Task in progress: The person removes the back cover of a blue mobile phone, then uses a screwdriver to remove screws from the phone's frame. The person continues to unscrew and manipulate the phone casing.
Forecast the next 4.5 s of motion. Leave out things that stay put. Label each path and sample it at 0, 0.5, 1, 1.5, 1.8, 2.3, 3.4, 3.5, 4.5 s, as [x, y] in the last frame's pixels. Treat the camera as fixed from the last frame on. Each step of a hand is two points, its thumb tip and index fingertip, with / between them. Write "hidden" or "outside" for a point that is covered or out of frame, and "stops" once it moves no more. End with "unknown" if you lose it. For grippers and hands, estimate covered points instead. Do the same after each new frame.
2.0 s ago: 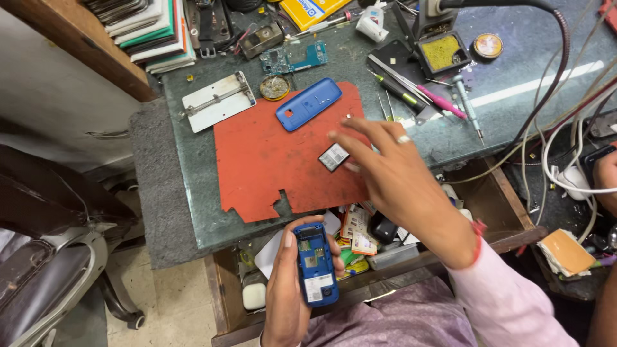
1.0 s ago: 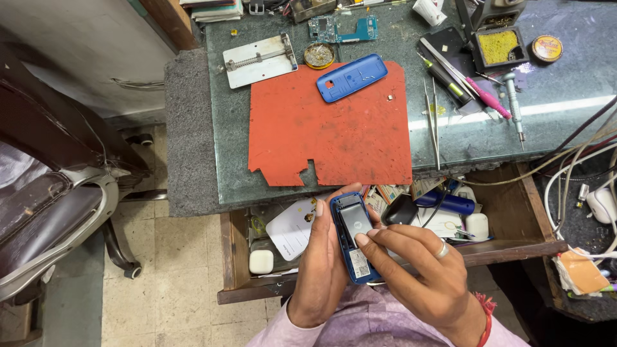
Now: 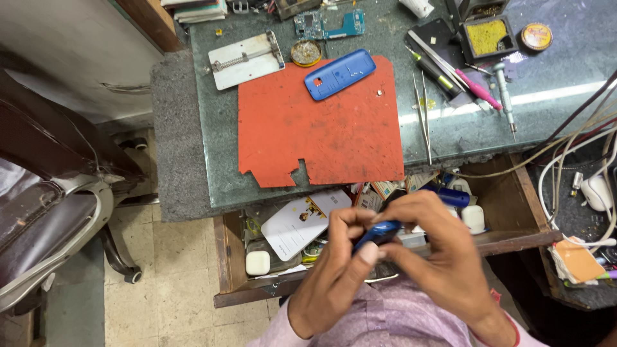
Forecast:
blue keypad mobile phone: [377, 237] [320, 63] [329, 95] [341, 103] stops
left hand: [367, 244]/[372, 218] [318, 81]/[319, 72] [325, 108]/[328, 101] [335, 117]/[336, 108] [338, 120]/[339, 111] stops
right hand: [386, 248]/[385, 218] [363, 100]/[357, 72] [351, 121]/[340, 110] [361, 129]/[358, 123] stops

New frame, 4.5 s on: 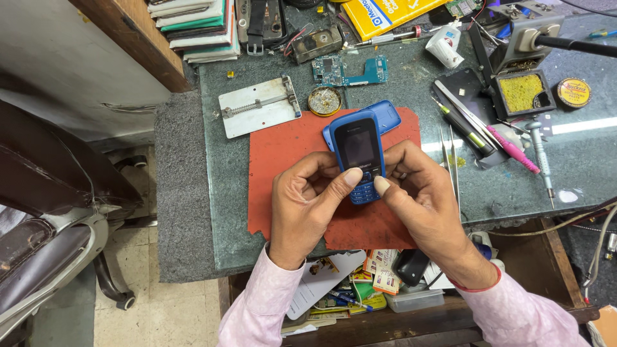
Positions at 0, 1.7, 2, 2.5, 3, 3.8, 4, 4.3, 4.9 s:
blue keypad mobile phone: [359, 157] [355, 158] [354, 158] [355, 158] [355, 158] [353, 148] [355, 150] [351, 160] [322, 150]
left hand: [355, 175]/[355, 166] [353, 175]/[352, 168] [353, 175]/[352, 168] [353, 175]/[351, 169] [354, 175]/[351, 169] [340, 162]/[345, 148] [336, 160]/[339, 128] [348, 174]/[339, 120] [330, 160]/[289, 110]
right hand: [379, 184]/[376, 176] [376, 185]/[373, 174] [376, 185]/[373, 175] [377, 184]/[374, 174] [376, 185]/[372, 173] [381, 173]/[369, 148] [387, 170]/[369, 140] [380, 176]/[366, 151] [367, 192]/[357, 170]

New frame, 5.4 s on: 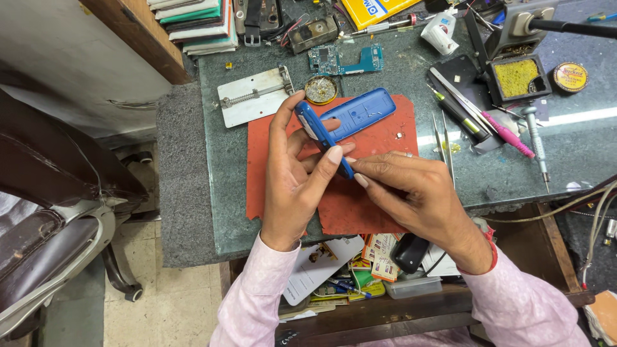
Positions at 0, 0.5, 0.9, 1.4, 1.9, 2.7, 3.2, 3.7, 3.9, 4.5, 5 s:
blue keypad mobile phone: [324, 140] [331, 141] [339, 145] [341, 149] [342, 147] [354, 156] [353, 162] [353, 162] [354, 162] [353, 168] [352, 174]
left hand: [337, 151]/[296, 95] [345, 160]/[308, 96] [355, 182]/[323, 104] [360, 184]/[330, 105] [360, 182]/[331, 104] [353, 192]/[345, 109] [344, 199]/[346, 116] [347, 200]/[347, 118] [347, 199]/[345, 121] [349, 191]/[341, 120] [348, 188]/[340, 128]
right hand: [366, 182]/[355, 162] [366, 184]/[360, 167] [366, 179]/[361, 163] [364, 176]/[360, 159] [363, 170]/[359, 153] [352, 207]/[363, 106] [352, 212]/[360, 111] [350, 210]/[361, 113] [350, 211]/[362, 114] [349, 214]/[361, 121] [350, 216]/[357, 123]

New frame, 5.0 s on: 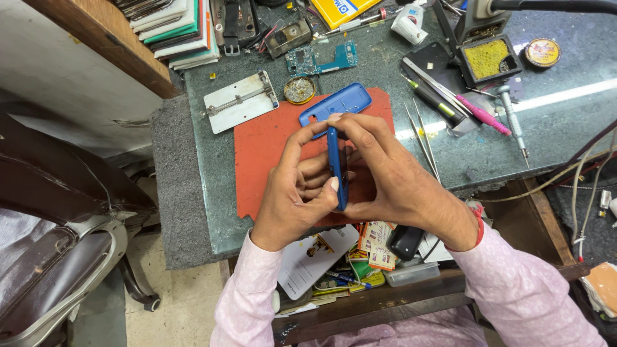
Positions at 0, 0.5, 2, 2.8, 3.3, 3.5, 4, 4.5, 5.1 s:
blue keypad mobile phone: [336, 168] [334, 175] [302, 152] [299, 158] [308, 160] [328, 171] [308, 160] [312, 159] [319, 162]
left hand: [334, 182]/[323, 125] [325, 172]/[313, 131] [306, 156]/[279, 113] [294, 152]/[284, 121] [321, 165]/[297, 124] [347, 179]/[313, 128] [326, 166]/[295, 119] [330, 169]/[302, 125] [338, 196]/[308, 124]
right hand: [340, 209]/[333, 118] [343, 215]/[324, 124] [334, 194]/[324, 161] [334, 194]/[325, 168] [336, 186]/[339, 171] [348, 171]/[344, 159] [341, 200]/[325, 161] [344, 197]/[331, 162] [339, 189]/[330, 155]

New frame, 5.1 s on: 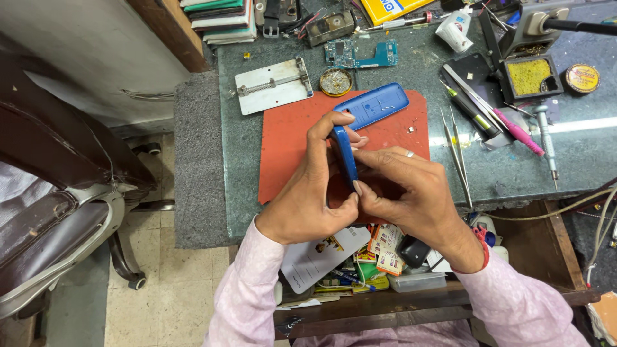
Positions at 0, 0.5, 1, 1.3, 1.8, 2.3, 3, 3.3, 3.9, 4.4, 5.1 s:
blue keypad mobile phone: [345, 157] [349, 154] [361, 162] [363, 166] [382, 183] [356, 154] [338, 152] [338, 155] [337, 159] [337, 159] [343, 136]
left hand: [359, 194]/[343, 116] [365, 186]/[351, 119] [364, 192]/[367, 130] [366, 198]/[358, 110] [363, 206]/[383, 124] [370, 191]/[329, 93] [354, 184]/[321, 97] [350, 188]/[318, 99] [346, 191]/[318, 101] [347, 190]/[317, 99] [352, 183]/[302, 97]
right hand: [360, 187]/[357, 151] [360, 171]/[359, 139] [368, 157]/[369, 136] [388, 170]/[372, 134] [415, 185]/[386, 166] [378, 159]/[363, 124] [363, 200]/[341, 133] [360, 200]/[340, 134] [362, 203]/[343, 133] [360, 202]/[344, 133] [390, 156]/[356, 121]

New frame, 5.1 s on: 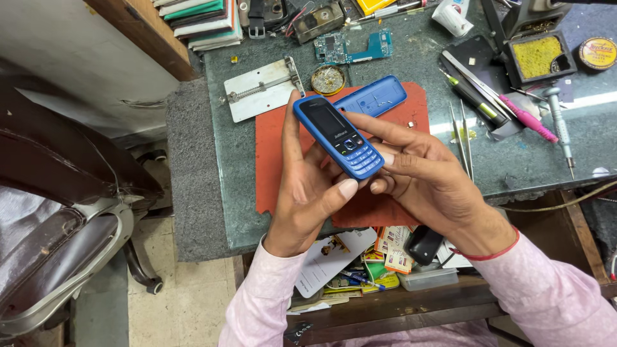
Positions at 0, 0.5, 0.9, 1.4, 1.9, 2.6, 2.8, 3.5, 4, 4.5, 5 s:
blue keypad mobile phone: [338, 137] [331, 135] [305, 131] [311, 132] [313, 132] [322, 136] [323, 135] [322, 140] [324, 140] [319, 133] [316, 135]
long silver tweezers: [461, 142] [461, 142] [461, 142] [461, 142] [463, 154] [428, 184] [427, 184] [394, 221] [419, 203] [408, 226] [413, 191]
left hand: [350, 187]/[294, 98] [343, 184]/[283, 97] [333, 172]/[262, 99] [336, 171]/[271, 102] [334, 162]/[273, 102] [352, 166]/[281, 108] [354, 167]/[285, 107] [361, 169]/[285, 109] [363, 168]/[289, 107] [353, 168]/[281, 100] [349, 166]/[281, 104]
right hand: [388, 156]/[353, 120] [378, 158]/[351, 123] [377, 154]/[367, 136] [469, 155]/[492, 151] [446, 167]/[452, 145] [388, 176]/[390, 164] [384, 173]/[386, 162] [384, 196]/[368, 179] [380, 180]/[376, 168] [380, 191]/[364, 178] [371, 176]/[370, 165]

